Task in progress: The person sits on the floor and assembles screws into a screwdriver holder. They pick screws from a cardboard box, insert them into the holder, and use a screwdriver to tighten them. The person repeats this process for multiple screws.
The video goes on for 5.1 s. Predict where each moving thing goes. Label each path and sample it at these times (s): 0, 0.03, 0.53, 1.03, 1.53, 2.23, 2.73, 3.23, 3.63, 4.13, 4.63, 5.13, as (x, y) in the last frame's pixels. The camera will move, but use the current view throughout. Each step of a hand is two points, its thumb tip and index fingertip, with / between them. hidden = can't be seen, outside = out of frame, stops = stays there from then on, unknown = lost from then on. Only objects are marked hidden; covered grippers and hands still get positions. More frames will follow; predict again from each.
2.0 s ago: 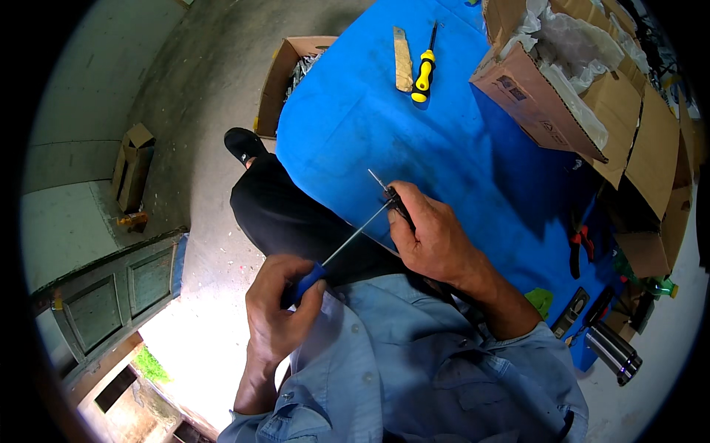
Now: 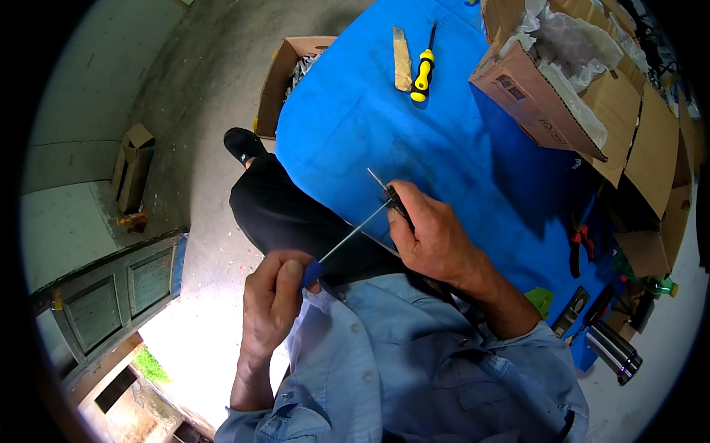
blue-handled screwdriver: (316, 266) (316, 266) (315, 268) (318, 265) (313, 266) (302, 252) (360, 213) (356, 207) (351, 204) (378, 184) (440, 138) (405, 138)
black holder assembly with metal rod: (398, 204) (398, 204) (397, 205) (400, 204) (406, 202) (412, 201) (395, 219) (395, 221) (392, 217) (422, 197) (480, 167) (443, 162)
left hand: (299, 268)/(308, 264) (299, 267)/(308, 265) (316, 284)/(303, 266) (296, 265)/(314, 268) (292, 264)/(313, 269) (329, 268)/(315, 253) (377, 222)/(371, 215) (376, 217)/(370, 221) (373, 213)/(372, 221) (402, 189)/(394, 204) (467, 158)/(455, 163) (423, 152)/(417, 165)
right hand: (394, 214)/(392, 192) (394, 214)/(392, 192) (393, 214)/(391, 192) (393, 214)/(392, 191) (395, 210)/(393, 192) (399, 212)/(394, 194) (388, 226)/(383, 195) (390, 230)/(384, 193) (394, 228)/(381, 188) (422, 212)/(416, 164) (472, 183)/(467, 140) (445, 179)/(444, 142)

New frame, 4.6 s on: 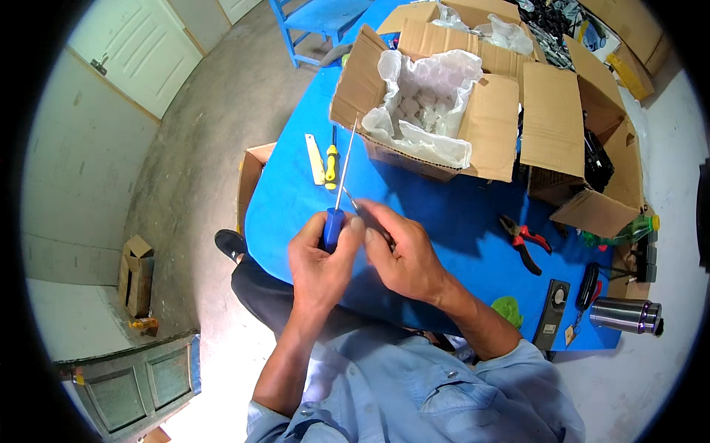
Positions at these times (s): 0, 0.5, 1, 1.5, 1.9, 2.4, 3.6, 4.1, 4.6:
blue-handled screwdriver: (335, 214) (324, 220) (329, 228) (325, 240) (329, 240) (334, 244) (336, 244) (329, 242) (334, 247)
black holder assembly with metal rod: (373, 223) (358, 228) (360, 232) (358, 241) (370, 246) stops
left hand: (356, 220)/(354, 226) (340, 225)/(341, 236) (345, 231)/(344, 237) (342, 241)/(345, 249) (347, 239)/(351, 254) (352, 243)/(352, 246) (352, 244)/(351, 250) (346, 239)/(352, 253) (352, 245)/(351, 246)
right hand: (368, 236)/(360, 206) (360, 240)/(353, 213) (365, 242)/(357, 224) (366, 249)/(356, 228) (368, 252)/(356, 236) stops

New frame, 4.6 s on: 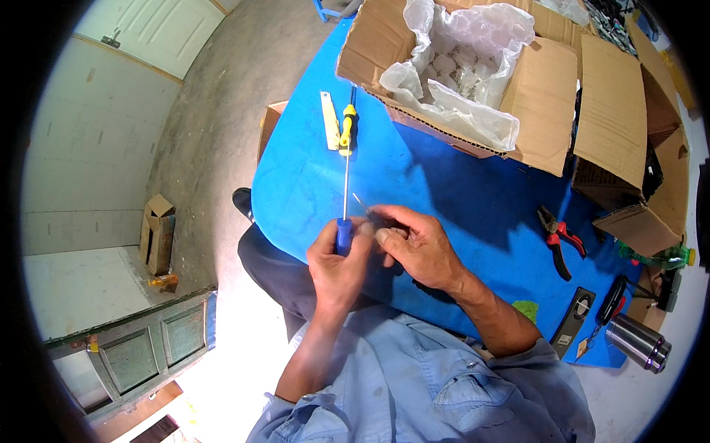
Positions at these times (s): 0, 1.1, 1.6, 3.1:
blue-handled screwdriver: (344, 224) (370, 31) (238, 110) (348, 208)
black holder assembly with metal rod: (385, 228) (402, 244) (410, 246) (393, 262)
left hand: (365, 223)/(365, 223) (402, 52)/(383, 65) (282, 108)/(283, 117) (347, 208)/(354, 229)
right hand: (380, 236)/(370, 216) (389, 213)/(371, 205) (400, 206)/(376, 200) (383, 238)/(356, 237)

